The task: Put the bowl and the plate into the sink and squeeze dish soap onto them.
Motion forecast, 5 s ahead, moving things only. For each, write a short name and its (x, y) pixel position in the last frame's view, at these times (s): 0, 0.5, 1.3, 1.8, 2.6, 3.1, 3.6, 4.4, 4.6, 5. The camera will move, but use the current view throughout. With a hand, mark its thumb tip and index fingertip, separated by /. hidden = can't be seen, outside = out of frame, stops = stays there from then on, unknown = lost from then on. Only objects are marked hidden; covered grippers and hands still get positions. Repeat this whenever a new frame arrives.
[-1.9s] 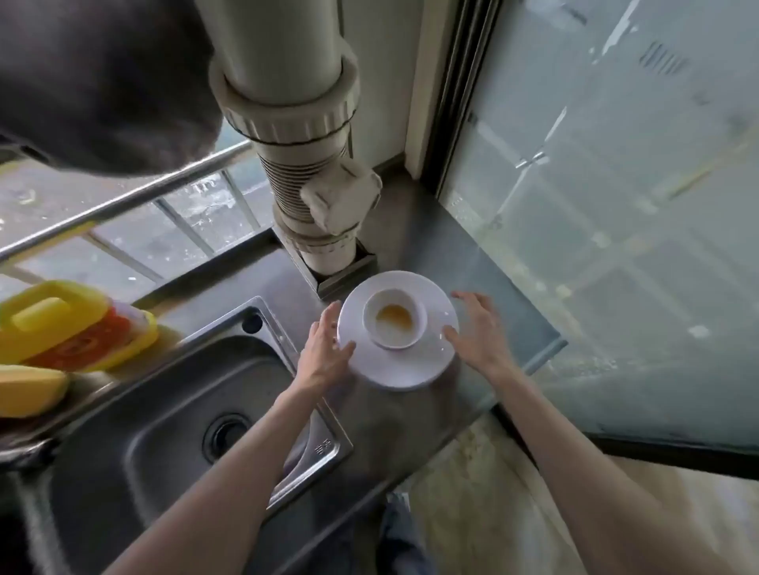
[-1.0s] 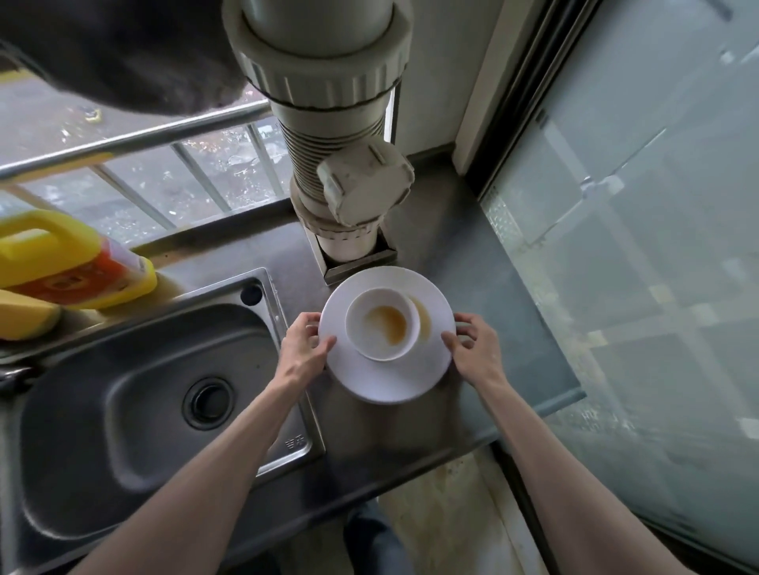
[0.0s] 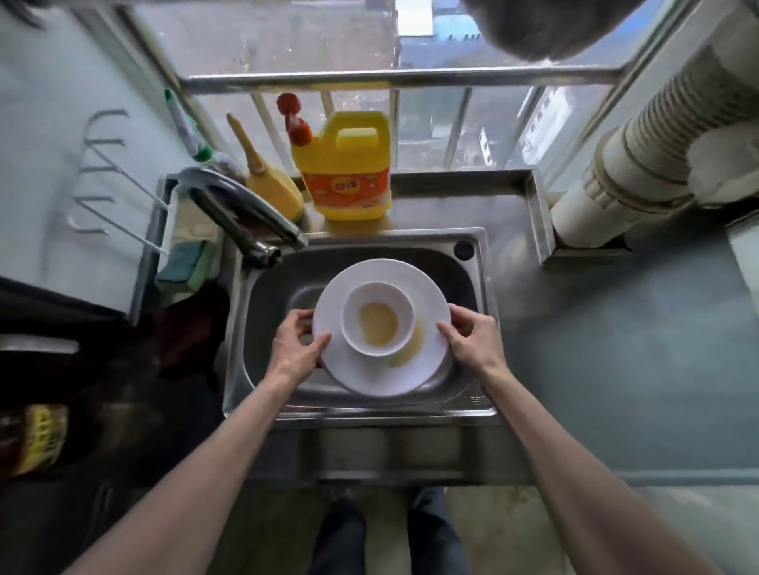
white plate: (382, 328) (354, 330) (361, 339) stops
small white bowl: (378, 319) (349, 324) (358, 333) (351, 332) stops
yellow dish soap jug with red pump: (344, 168) (344, 168) (344, 168) (344, 168) (383, 210) (431, 301) (436, 335) (429, 350) (426, 347) (433, 339)
left hand: (329, 335)/(313, 315) (311, 344)/(295, 320) (319, 354)/(315, 334) (310, 310)/(303, 284) (371, 235)/(355, 208) (402, 254)/(396, 233) (393, 266)/(419, 264) (427, 362)/(389, 313) (426, 354)/(382, 312) (430, 340)/(390, 303)
right hand: (438, 325)/(436, 309) (402, 319)/(408, 304) (407, 332)/(409, 319) (376, 239)/(381, 235) (378, 187)/(373, 149) (412, 279)/(412, 231) (416, 307)/(420, 229) (369, 316)/(396, 313) (361, 309)/(394, 314) (381, 285)/(410, 298)

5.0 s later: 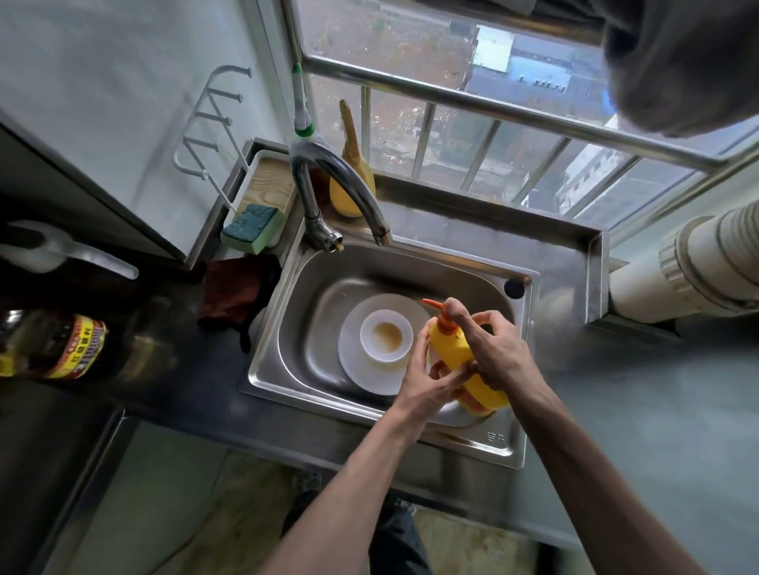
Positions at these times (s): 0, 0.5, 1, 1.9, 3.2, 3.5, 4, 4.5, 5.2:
yellow dish soap jug with red pump: (467, 365) (466, 367) (465, 368) (520, 402) (534, 418) (543, 418) (565, 411) stops
left hand: (475, 367)/(441, 319) (474, 368)/(441, 319) (471, 365)/(442, 320) (531, 398)/(493, 336) (549, 406)/(513, 345) (557, 406)/(524, 345) (583, 401)/(541, 339) (582, 398)/(542, 337) (582, 395)/(546, 334)
right hand: (451, 301)/(465, 321) (460, 306)/(466, 321) (463, 298)/(467, 320) (517, 315)/(519, 337) (522, 320)/(525, 341) (533, 317)/(533, 339) (556, 312)/(552, 335) (557, 309)/(551, 331) (556, 309)/(556, 327)

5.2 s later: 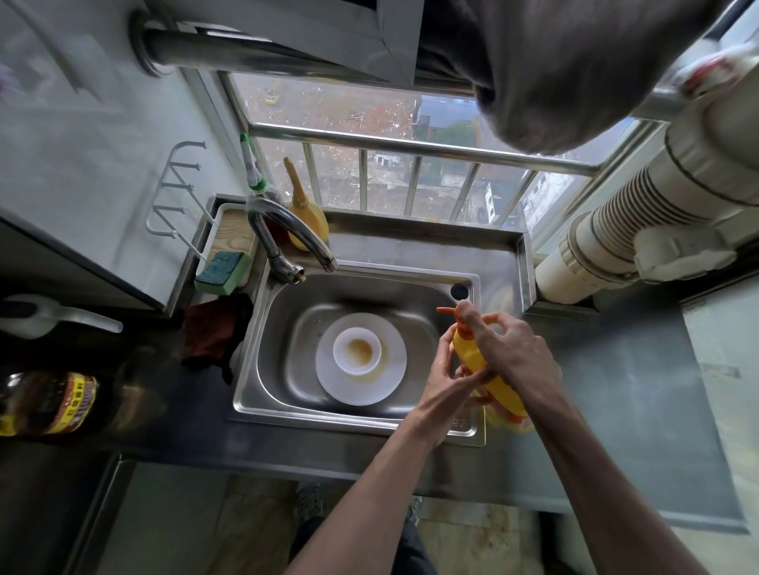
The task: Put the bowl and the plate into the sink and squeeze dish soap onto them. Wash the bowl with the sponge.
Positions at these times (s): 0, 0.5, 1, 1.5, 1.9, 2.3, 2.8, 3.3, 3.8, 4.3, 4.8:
yellow dish soap jug with red pump: (491, 379) (483, 373) (478, 371) (475, 370) (472, 368) (436, 311) (395, 226) (394, 214) stops
green sponge: (223, 272) (223, 272) (223, 272) (223, 272) (223, 272) (223, 272) (223, 272) (223, 272) (223, 272) (226, 268) (290, 317)
left hand: (502, 367)/(473, 324) (491, 364)/(461, 324) (491, 365)/(464, 320) (488, 362)/(461, 319) (483, 360)/(459, 317) (429, 312)/(403, 285) (374, 290)/(372, 274) (352, 299)/(352, 284) (285, 321)/(287, 307) (237, 277)/(211, 256) (293, 338)/(276, 306)
right hand: (464, 301)/(478, 317) (450, 303)/(463, 312) (449, 295)/(458, 308) (443, 301)/(454, 314) (438, 294)/(447, 304) (429, 285)/(433, 264) (404, 207)/(403, 184) (390, 196)/(396, 162) (343, 295)/(342, 284) (309, 318)/(312, 306) (311, 324)/(330, 301)

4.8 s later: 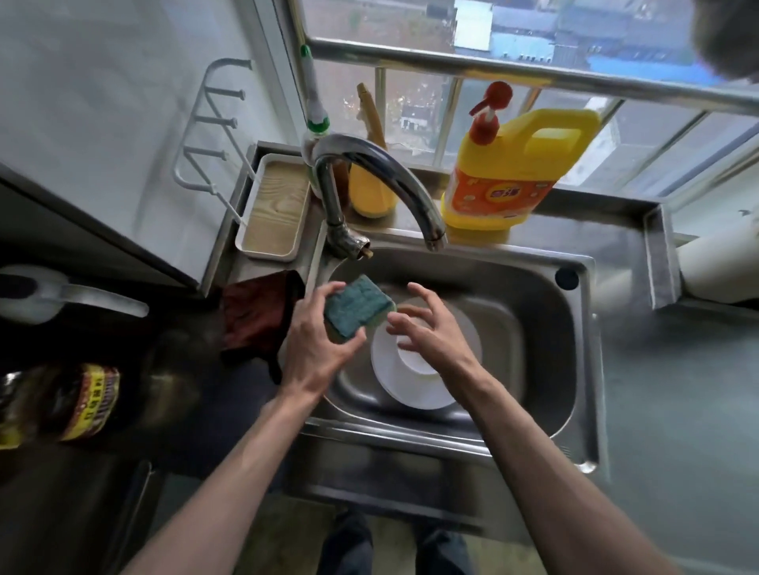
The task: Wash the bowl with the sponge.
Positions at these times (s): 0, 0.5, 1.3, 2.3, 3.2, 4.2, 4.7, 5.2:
small white bowl: (421, 349) (421, 349) (424, 346) (417, 341) (421, 326) (423, 323) (420, 341) (421, 338)
green sponge: (358, 306) (482, 339) (489, 360) (465, 341) (441, 316) (426, 341) (427, 348) (419, 352)
left hand: (364, 333)/(342, 290) (413, 343)/(398, 313) (405, 354)/(393, 346) (399, 355)/(387, 348) (405, 315)/(409, 309) (415, 295)/(415, 303) (420, 308)/(421, 316) (413, 302)/(421, 313)
right hand: (388, 317)/(407, 286) (469, 337)/(485, 332) (492, 360)/(499, 346) (463, 337)/(475, 324) (439, 343)/(437, 290) (422, 338)/(417, 336) (442, 368)/(429, 341) (409, 355)/(406, 337)

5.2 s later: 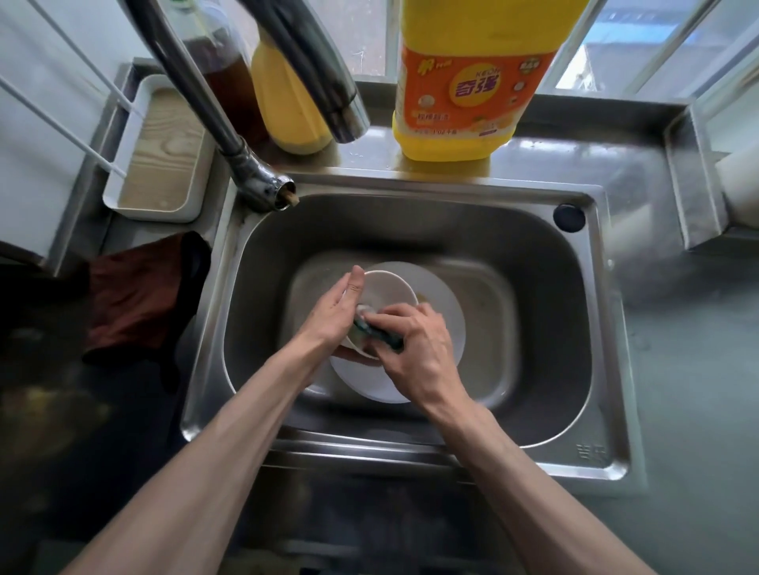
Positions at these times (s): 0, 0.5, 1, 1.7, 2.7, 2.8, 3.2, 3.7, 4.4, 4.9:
small white bowl: (379, 312) (376, 317) (374, 311) (383, 305) (377, 313) (376, 312) (383, 306) (366, 304) (373, 316) (385, 290)
green sponge: (378, 331) (378, 337) (374, 330) (385, 324) (373, 327) (377, 333) (374, 299) (358, 327) (380, 322) (387, 299)
left hand: (363, 261)/(378, 278) (348, 280)/(367, 293) (350, 275)/(368, 284) (362, 267)/(379, 270) (354, 279)/(372, 274) (349, 277)/(368, 272) (351, 270)/(370, 271) (349, 265)/(367, 266) (369, 258)/(389, 276) (370, 245)/(390, 252)
right hand: (365, 335)/(360, 311) (358, 343)/(367, 328) (352, 329)/(363, 324) (364, 327)/(374, 307) (370, 340)/(365, 326) (362, 337)/(358, 320) (381, 309)/(382, 314) (352, 319)/(345, 332) (356, 319)/(353, 307) (362, 298)/(369, 279)

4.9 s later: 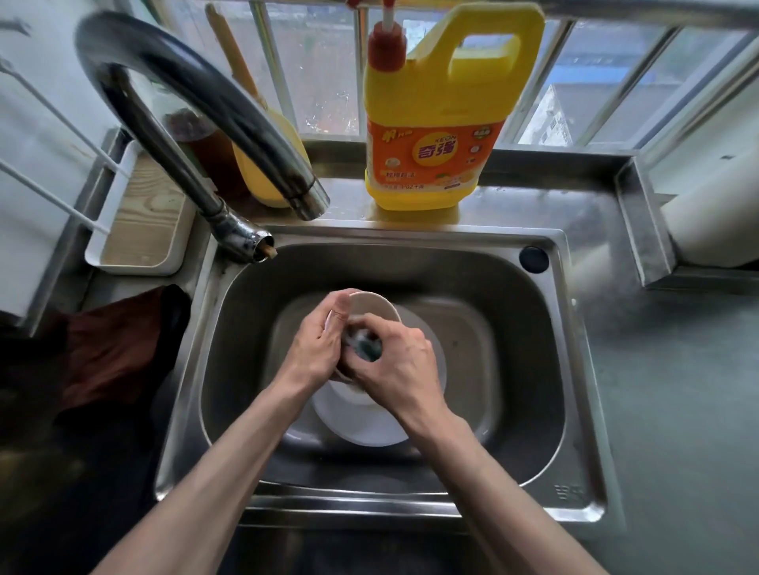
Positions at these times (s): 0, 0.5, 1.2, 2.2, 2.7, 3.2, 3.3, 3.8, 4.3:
small white bowl: (362, 336) (363, 360) (365, 343) (361, 342) (350, 358) (345, 350) (348, 352) (347, 364) (336, 357)
green sponge: (364, 344) (378, 379) (368, 365) (377, 365) (370, 328) (393, 331) (387, 328) (370, 319) (382, 332)
left hand: (346, 293)/(366, 298) (358, 308)/(373, 316) (351, 302)/(363, 305) (350, 332)/(350, 309) (364, 297)/(369, 320) (316, 360)/(325, 322) (314, 356)/(326, 323) (323, 356)/(344, 328) (316, 355)/(330, 324)
right hand: (339, 345)/(346, 325) (362, 394)/(361, 383) (354, 360)/(362, 364) (352, 366)/(364, 348) (374, 349)/(368, 341) (372, 341)/(394, 311) (372, 332)/(394, 287) (364, 312)/(360, 316) (359, 341)/(364, 341)

